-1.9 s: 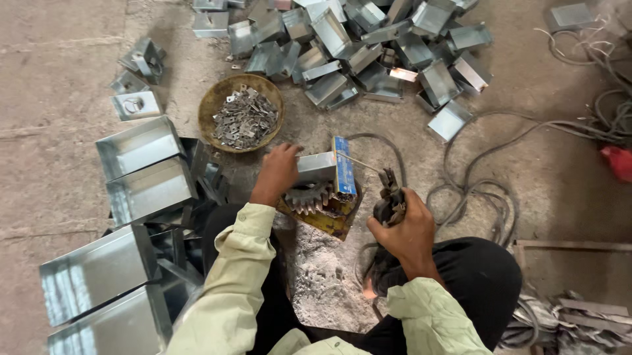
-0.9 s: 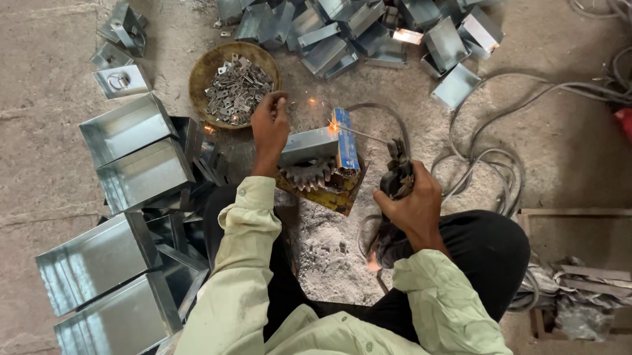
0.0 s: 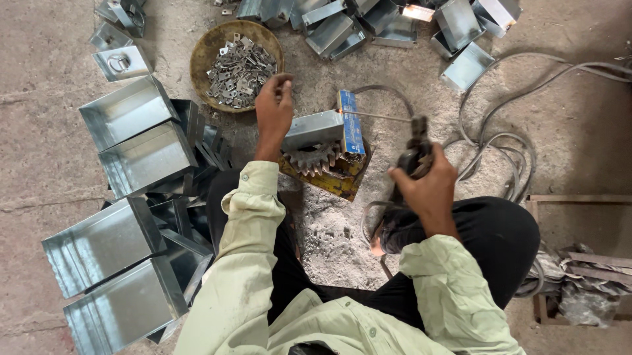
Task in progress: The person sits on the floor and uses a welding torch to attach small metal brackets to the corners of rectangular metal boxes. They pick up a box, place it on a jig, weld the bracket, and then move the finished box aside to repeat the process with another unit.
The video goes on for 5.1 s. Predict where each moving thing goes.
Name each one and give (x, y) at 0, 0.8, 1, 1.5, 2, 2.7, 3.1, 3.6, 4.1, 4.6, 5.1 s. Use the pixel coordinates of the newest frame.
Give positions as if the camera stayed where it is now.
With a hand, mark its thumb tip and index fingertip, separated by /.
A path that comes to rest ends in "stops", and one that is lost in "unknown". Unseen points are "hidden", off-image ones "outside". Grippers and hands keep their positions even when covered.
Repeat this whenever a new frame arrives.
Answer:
black welding electrode holder with rod: (416, 153) (379, 177) (410, 160) (406, 158) (404, 159) (423, 151) (431, 146) (401, 158) (403, 156) stops
left hand: (291, 83)/(292, 78) (292, 93)/(289, 82) (286, 88)/(284, 77) (280, 83)/(279, 72) (281, 85)/(280, 74) (282, 85)/(281, 73) (282, 83)/(281, 72) (278, 83)/(276, 73) stops
right hand: (393, 169)/(414, 152) (371, 190)/(388, 153) (386, 174)/(417, 140) (387, 174)/(416, 138) (384, 175)/(414, 139) (402, 162)/(432, 139) (407, 158)/(444, 137) (378, 172)/(411, 146) (379, 173)/(409, 145) (384, 169)/(416, 146) (384, 170)/(413, 145)

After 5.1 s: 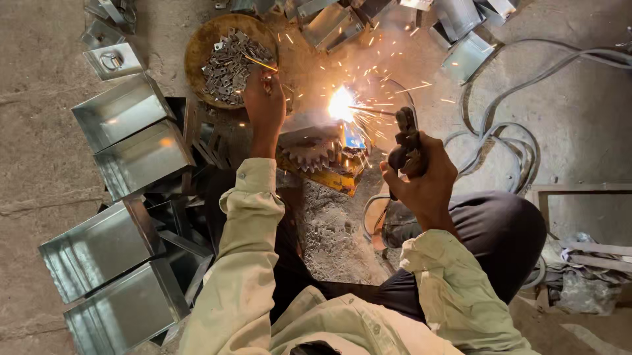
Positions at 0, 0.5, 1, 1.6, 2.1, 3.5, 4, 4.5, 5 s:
black welding electrode holder with rod: (407, 145) (444, 135) (442, 136) (408, 150) (413, 149) (435, 137) (463, 134) (468, 122) (451, 125)
rectangular sheet-metal box: (311, 127) (314, 119) (297, 81) (305, 102) (307, 101) (306, 103) (297, 115) outside outside
left hand: (274, 75)/(271, 64) (319, 125)/(306, 95) (306, 94)/(295, 88) (301, 104)/(306, 104) (306, 103)/(308, 107) (306, 105)/(304, 102) (300, 93)/(295, 95) (322, 139)/(297, 107) (189, 321)/(154, 262)
right hand: (385, 163)/(416, 137) (414, 146)/(456, 129) (413, 148)/(454, 132) (386, 164)/(422, 135) (387, 162)/(422, 135) (406, 152)/(446, 131) (433, 141)/(477, 126) (437, 133)/(481, 121) (429, 144)/(462, 126)

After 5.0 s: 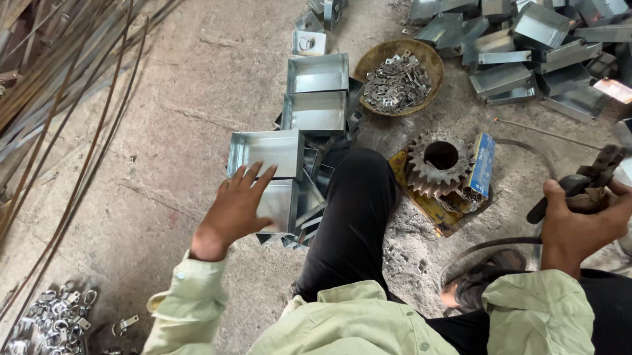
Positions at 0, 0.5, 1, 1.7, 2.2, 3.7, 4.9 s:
black welding electrode holder with rod: (588, 185) (583, 169) (581, 160) (541, 159) (546, 162) (545, 157) (553, 162)
rectangular sheet-metal box: (267, 206) (272, 218) (471, 112) (450, 129) (454, 115) (454, 115) (452, 102)
left hand: (275, 220)/(281, 161) (251, 223)/(259, 210) (456, 134)/(452, 100) (430, 131)/(448, 110) (445, 81)/(449, 56) (437, 79)/(441, 61) (451, 105)/(446, 99)
right hand: (552, 194)/(601, 191) (546, 168)/(604, 167) (545, 153)/(605, 154) (506, 164)/(558, 151) (512, 169)/(564, 156) (513, 164)/(558, 147) (517, 168)/(572, 158)

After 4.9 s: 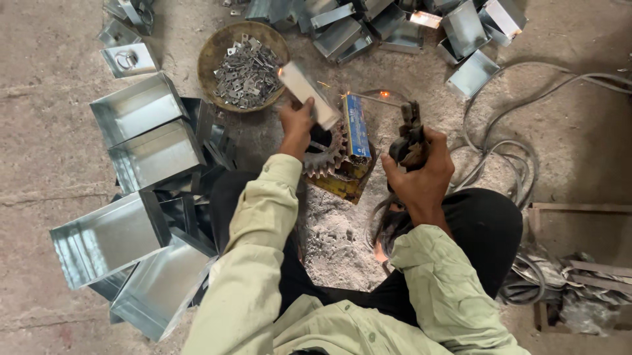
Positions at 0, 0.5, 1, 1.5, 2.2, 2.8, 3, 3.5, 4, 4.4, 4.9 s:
black welding electrode holder with rod: (410, 140) (399, 145) (395, 146) (394, 144) (416, 139) (413, 141) (407, 142) (403, 144) (402, 143) (399, 145) (396, 142)
rectangular sheet-metal box: (308, 97) (300, 108) (303, 108) (301, 109) (309, 120) (309, 120) (311, 117) (322, 118) stops
left hand: (311, 95)/(305, 90) (300, 107)/(300, 110) (301, 109)/(304, 109) (302, 108)/(306, 112) (317, 116)/(312, 110) (317, 108)/(321, 109) (319, 105)/(322, 102) (309, 115)/(306, 100) (294, 100)/(291, 89) stops
right hand: (384, 154)/(421, 132) (377, 161)/(410, 135) (375, 162)/(405, 134) (372, 163)/(401, 134) (389, 154)/(426, 133) (388, 155)/(424, 133) (385, 156)/(419, 131) (379, 159)/(414, 134) (381, 157)/(411, 134) (377, 160)/(410, 136) (375, 160)/(407, 135)

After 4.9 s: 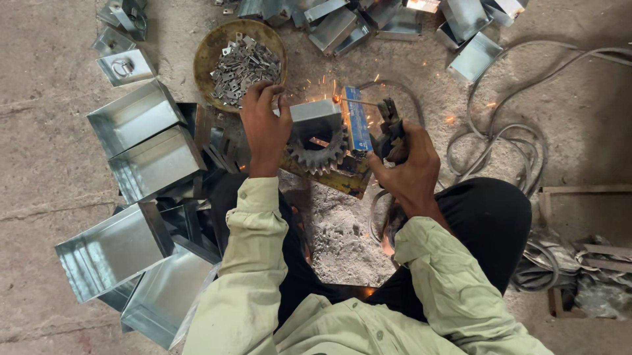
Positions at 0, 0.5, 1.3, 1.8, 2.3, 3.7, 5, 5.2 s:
black welding electrode holder with rod: (391, 134) (393, 135) (394, 133) (393, 135) (410, 130) (388, 141) (381, 137) (380, 137)
rectangular sheet-metal box: (312, 117) (312, 117) (312, 117) (312, 117) (317, 111) (300, 106) stops
left hand: (282, 99)/(280, 91) (283, 100)/(281, 89) (276, 97)/(269, 83) (279, 97)/(275, 85) (316, 126)/(308, 86) (300, 108)/(302, 109) stops
right hand: (371, 154)/(401, 126) (373, 151)/(395, 124) (371, 153)/(403, 127) (374, 152)/(402, 124) (382, 144)/(419, 120) (368, 159)/(400, 126) (363, 156)/(392, 123) (362, 155)/(392, 124)

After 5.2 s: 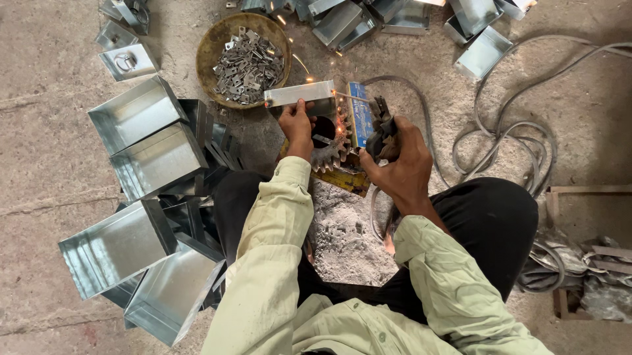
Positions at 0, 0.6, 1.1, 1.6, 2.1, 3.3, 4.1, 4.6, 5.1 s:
black welding electrode holder with rod: (382, 131) (394, 129) (409, 127) (445, 121) (392, 127) (396, 126) (405, 123) (404, 123) (429, 117)
right hand: (364, 150)/(395, 118) (374, 144)/(406, 120) (382, 139)/(411, 117) (424, 119)/(447, 110) (372, 149)/(402, 115) (376, 147)/(403, 112) (383, 141)/(417, 110) (382, 142)/(411, 111) (404, 132)/(443, 107)

